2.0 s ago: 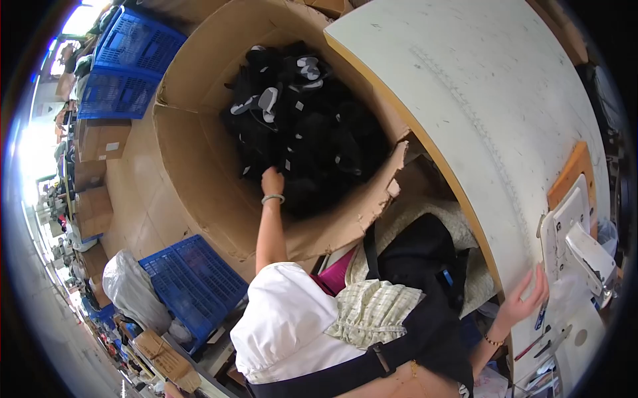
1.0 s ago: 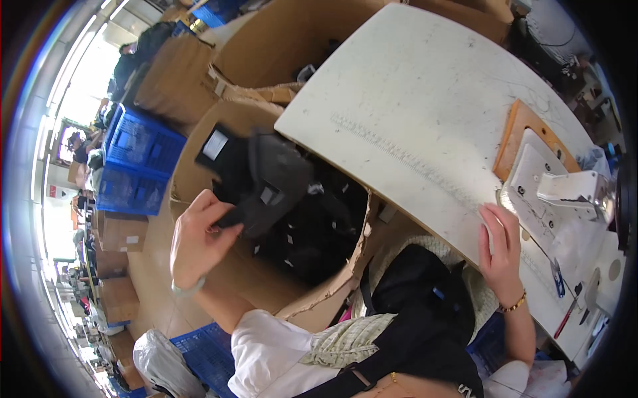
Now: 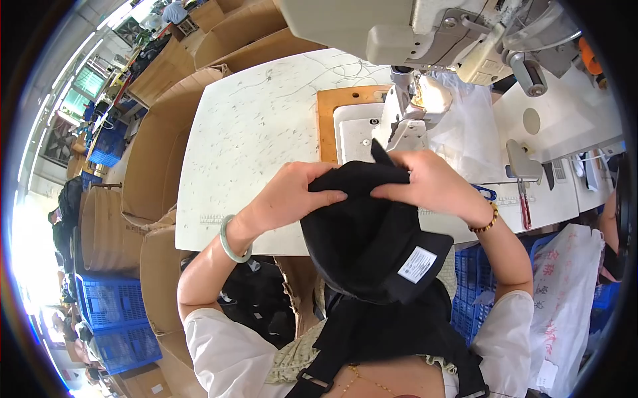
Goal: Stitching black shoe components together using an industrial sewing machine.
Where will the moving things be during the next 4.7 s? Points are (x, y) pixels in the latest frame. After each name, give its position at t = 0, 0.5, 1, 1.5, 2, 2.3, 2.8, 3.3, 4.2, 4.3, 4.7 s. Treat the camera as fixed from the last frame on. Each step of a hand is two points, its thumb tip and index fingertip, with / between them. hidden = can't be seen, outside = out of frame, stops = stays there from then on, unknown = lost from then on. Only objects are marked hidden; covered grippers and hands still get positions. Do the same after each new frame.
black fabric piece with white label: (367, 231) (364, 230) (348, 90) (371, 106) (376, 106) (381, 111) (392, 123) (402, 121) (404, 127) (404, 124) (401, 131)
left hand: (342, 198)/(344, 179) (335, 211)/(328, 196) (336, 61)/(335, 47) (364, 85)/(361, 62) (353, 92)/(357, 76) (353, 105)/(365, 86) (352, 129)/(366, 117) (358, 130)/(379, 94) (359, 128)/(380, 103) (360, 122)/(376, 100) (360, 128)/(375, 108)
right hand: (382, 191)/(387, 176) (369, 182)/(368, 168) (457, 85)/(473, 59) (437, 85)/(438, 67) (445, 99)/(430, 85) (443, 104)/(438, 94) (448, 127)/(445, 111) (451, 134)/(447, 121) stops

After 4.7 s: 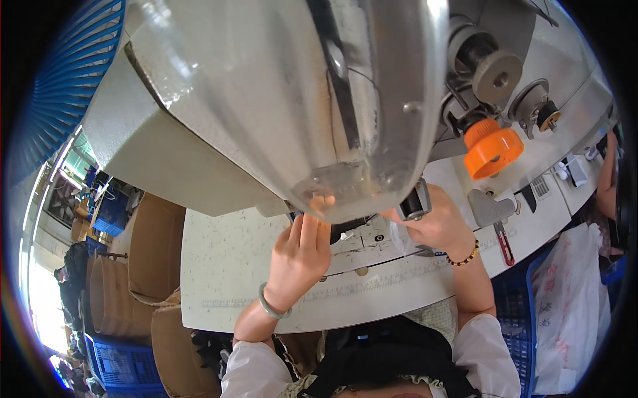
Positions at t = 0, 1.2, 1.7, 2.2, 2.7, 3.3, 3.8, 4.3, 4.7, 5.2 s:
black fabric piece with white label: (345, 227) (328, 213) (329, 214) (320, 192) (321, 188) (341, 213) (350, 227) stops
left hand: (312, 228)/(320, 210) (305, 208)/(313, 190) (304, 212)/(310, 197) (304, 177)/(309, 164) (295, 176)/(290, 169) (313, 213)/(327, 204) (313, 233)/(331, 218) (320, 226)/(332, 219) stops
right hand: (395, 214)/(387, 207) (397, 196)/(384, 189) (393, 193)/(378, 184) (369, 161)/(363, 124) (373, 172)/(364, 159) (388, 185)/(372, 180) (397, 198)/(381, 193) (396, 201)/(383, 192) stops

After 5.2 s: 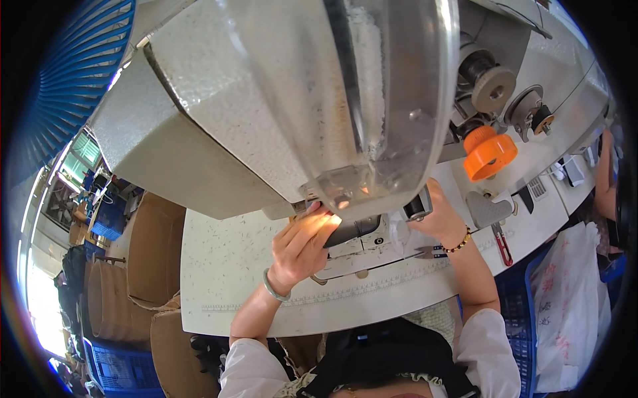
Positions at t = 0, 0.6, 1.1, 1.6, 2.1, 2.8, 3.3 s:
black fabric piece with white label: (351, 230) (354, 218) (350, 223) (337, 227) (338, 207) (330, 207) (298, 197)
left hand: (324, 226)/(333, 218) (322, 226)/(340, 219) (321, 226)/(337, 217) (315, 223)/(328, 216) (315, 215)/(324, 205) (314, 209)/(318, 203) (269, 182)/(266, 176)
right hand: (397, 203)/(387, 196) (376, 232)/(390, 213) (371, 229)/(389, 209) (373, 232)/(383, 209) (374, 213)/(384, 204) (372, 209)/(379, 198) (411, 191)/(409, 180)

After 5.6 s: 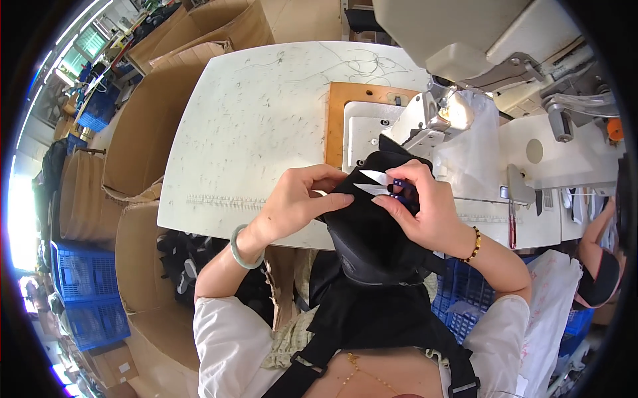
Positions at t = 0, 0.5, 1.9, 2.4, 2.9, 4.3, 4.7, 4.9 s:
black fabric piece with white label: hidden hidden (189, 288) (205, 271) (191, 282) (396, 243) (387, 234) (381, 229)
blue thread snips: (393, 186) (374, 183) (466, 210) stops
left hand: (347, 199)/(345, 181) (340, 200)/(342, 193) (232, 301)/(234, 307) (215, 276)/(205, 281) (189, 284)/(189, 286) (366, 199)/(364, 178) (353, 200)/(367, 176) (350, 198)/(362, 176)
right hand: (380, 202)/(393, 173) (371, 197)/(380, 177) (354, 234)/(340, 207) (323, 235)/(304, 212) (319, 241)/(295, 220) (406, 207)/(411, 195) (389, 190)/(384, 180) (383, 190)/(381, 182)

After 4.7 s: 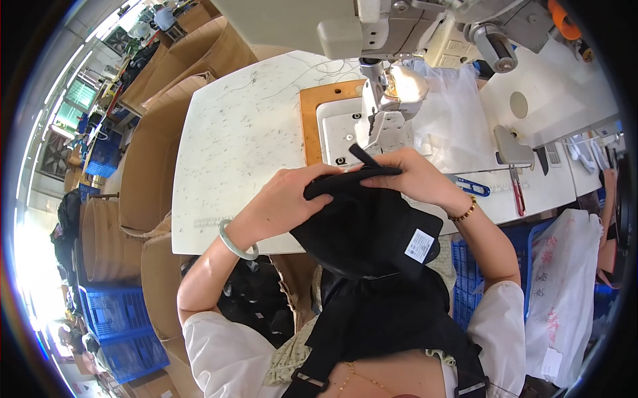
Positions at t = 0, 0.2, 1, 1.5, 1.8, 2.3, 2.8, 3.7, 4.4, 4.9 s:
black fabric piece with white label: (364, 225) (359, 221) (267, 108) (351, 92) (350, 95) (354, 101) (362, 104) (374, 106) (387, 110) (388, 112)
left hand: (329, 198)/(340, 173) (327, 197)/(336, 173) (243, 83)/(233, 84) (348, 74)/(354, 55) (324, 77)/(321, 69) (330, 91)/(325, 86) (334, 94)/(341, 80) (336, 104)/(347, 81) (333, 121)/(358, 92) (337, 122)/(359, 95)
right hand: (365, 182)/(361, 173) (360, 183)/(359, 175) (450, 129)/(444, 115) (394, 62)/(397, 35) (412, 72)/(409, 49) (417, 87)/(402, 71) (420, 82)/(404, 71) (417, 95)/(415, 93) (424, 120)/(418, 108) (423, 124)/(423, 117)

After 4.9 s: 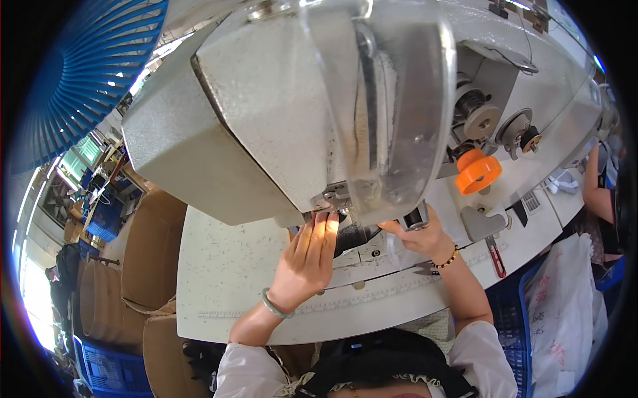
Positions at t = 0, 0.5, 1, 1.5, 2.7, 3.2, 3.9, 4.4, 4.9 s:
black fabric piece with white label: (351, 236) (351, 232) (350, 240) (343, 248) (338, 238) (331, 229) (331, 219) (321, 212) (316, 213)
left hand: (313, 240)/(330, 216) (318, 238)/(331, 215) (314, 238)/(328, 215) (317, 242)/(328, 226) (314, 233)/(324, 223) (316, 222)/(324, 208) (322, 217)/(323, 208) (310, 189)/(304, 178) (287, 197)/(290, 186)
right hand: (390, 227)/(388, 224) (392, 226)/(394, 223) (393, 222)/(385, 219) (393, 212)/(382, 211) (387, 208)/(377, 208) (389, 206)/(384, 201) (385, 199)/(386, 190) (353, 185)/(354, 164) (366, 191)/(355, 178)

